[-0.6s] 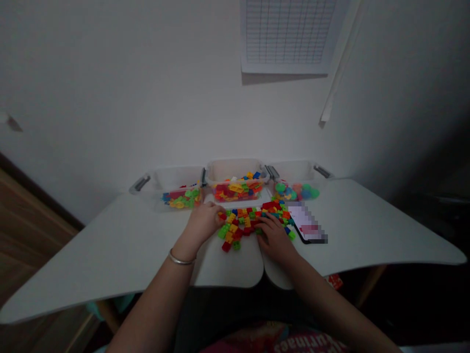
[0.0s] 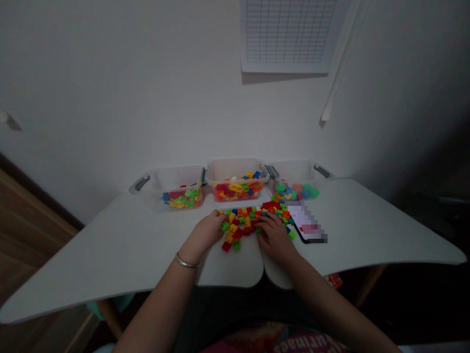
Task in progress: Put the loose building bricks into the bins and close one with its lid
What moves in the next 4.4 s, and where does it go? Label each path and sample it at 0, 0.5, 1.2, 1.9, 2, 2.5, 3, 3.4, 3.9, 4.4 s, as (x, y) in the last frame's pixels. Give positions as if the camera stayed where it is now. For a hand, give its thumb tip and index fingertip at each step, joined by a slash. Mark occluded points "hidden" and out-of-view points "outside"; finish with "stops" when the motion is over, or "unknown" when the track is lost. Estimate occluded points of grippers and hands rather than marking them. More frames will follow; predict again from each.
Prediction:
light green brick: (225, 227) (226, 198) (229, 177) (229, 185) stops
orange brick: (222, 220) (222, 220) (222, 220) (222, 220) (222, 220) (222, 220) (221, 221) (219, 220) (213, 208) (217, 170)
left hand: (217, 229)/(228, 222) (224, 204)/(226, 194) (223, 179)/(227, 176) (233, 186)/(226, 183) (232, 186)/(227, 183) (219, 188)/(220, 182) (222, 224)/(224, 218) (219, 221)/(222, 222) (219, 210)/(221, 208) (217, 174)/(215, 167)

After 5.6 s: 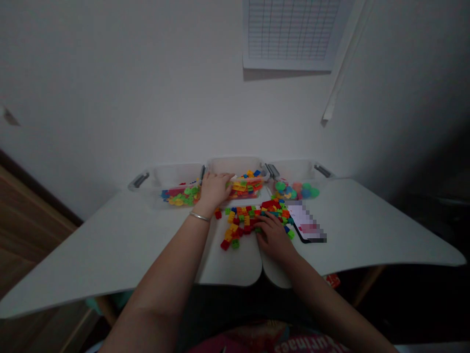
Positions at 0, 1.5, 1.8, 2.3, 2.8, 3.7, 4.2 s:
long teal brick: hidden (254, 213) (254, 213) (250, 216) (244, 217) (222, 172) (224, 174)
left hand: (231, 185)/(234, 176) (232, 243)/(233, 217) (232, 233)/(233, 215) (239, 232)/(243, 215) (239, 223)/(243, 217) (220, 173)/(222, 168) (228, 180)/(224, 174)
right hand: (260, 233)/(253, 227) (264, 227)/(262, 211) (260, 228)/(255, 212) (261, 227)/(256, 211) (259, 231)/(253, 215) stops

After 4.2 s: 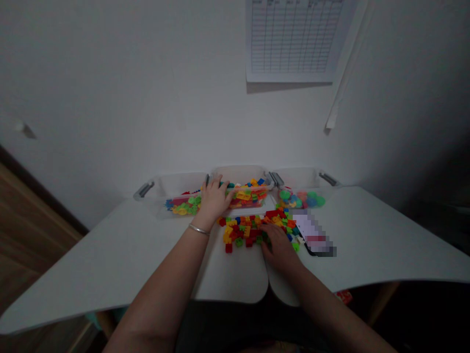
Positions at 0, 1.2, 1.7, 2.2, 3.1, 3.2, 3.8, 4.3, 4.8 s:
yellow brick: (228, 230) (228, 230) (228, 228) (226, 213) (224, 184) (225, 186) (225, 181) hidden hidden
left hand: (233, 191)/(229, 184) (230, 231)/(234, 227) (228, 230)/(229, 228) unknown

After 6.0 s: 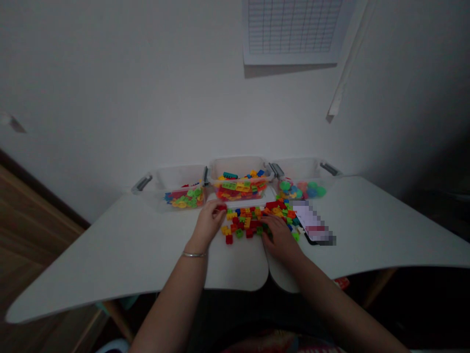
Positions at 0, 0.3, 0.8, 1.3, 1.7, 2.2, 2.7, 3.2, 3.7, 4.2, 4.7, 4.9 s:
small red brick: (222, 207) (218, 185) (225, 178) hidden hidden hidden hidden hidden hidden hidden hidden hidden
small yellow brick: (220, 211) (220, 211) (220, 211) (220, 211) (220, 211) (220, 212) (220, 214) (218, 209) (222, 177) hidden hidden hidden
left hand: (223, 210)/(225, 207) (219, 189)/(217, 184) (225, 178)/(230, 176) (232, 182)/(230, 183) (233, 186)/(231, 175) (221, 198)/(223, 197) (219, 216)/(221, 212) (222, 213)/(220, 209) (223, 180)/(222, 175) (229, 179)/(231, 178) (232, 184)/(230, 170) (229, 186)/(230, 175)

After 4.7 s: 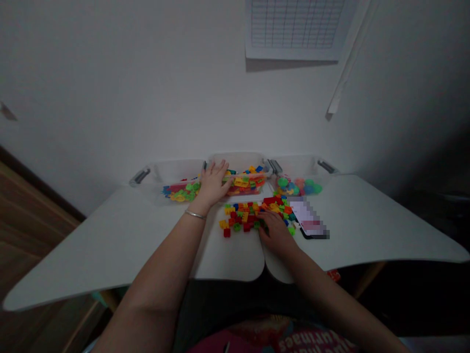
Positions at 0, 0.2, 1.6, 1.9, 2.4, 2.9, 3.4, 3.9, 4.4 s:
yellow square brick: (222, 224) (222, 224) (222, 196) (219, 171) hidden hidden hidden hidden hidden
yellow square brick: hidden hidden (226, 226) (226, 226) (226, 226) (226, 226) (226, 226) (223, 224) (222, 215)
left hand: (231, 178)/(229, 164) (228, 180)/(229, 169) (224, 199)/(226, 192) (219, 176)/(220, 168) (229, 178)/(228, 173) (230, 185)/(229, 170) (226, 218)/(229, 215) (222, 226)/(230, 223) (222, 218)/(225, 214)

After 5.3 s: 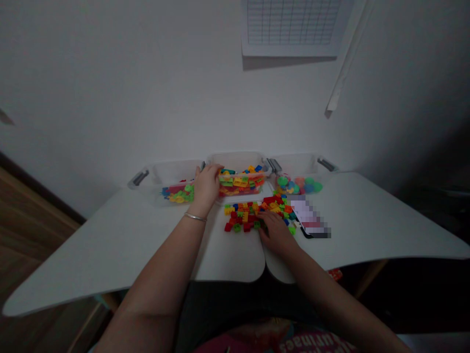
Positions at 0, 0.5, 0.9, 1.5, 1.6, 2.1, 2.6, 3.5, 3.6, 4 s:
long yellow brick: (229, 210) (229, 210) (229, 210) (229, 210) (227, 211) (227, 208) (220, 170) hidden hidden hidden
left hand: (216, 174)/(224, 169) (219, 177)/(226, 174) (216, 188)/(222, 182) (225, 214)/(227, 207) (224, 215)/(226, 208) (223, 210)/(224, 205) (215, 177)/(214, 173) (234, 179)/(229, 170) (235, 178)/(227, 168) (234, 182)/(231, 171)

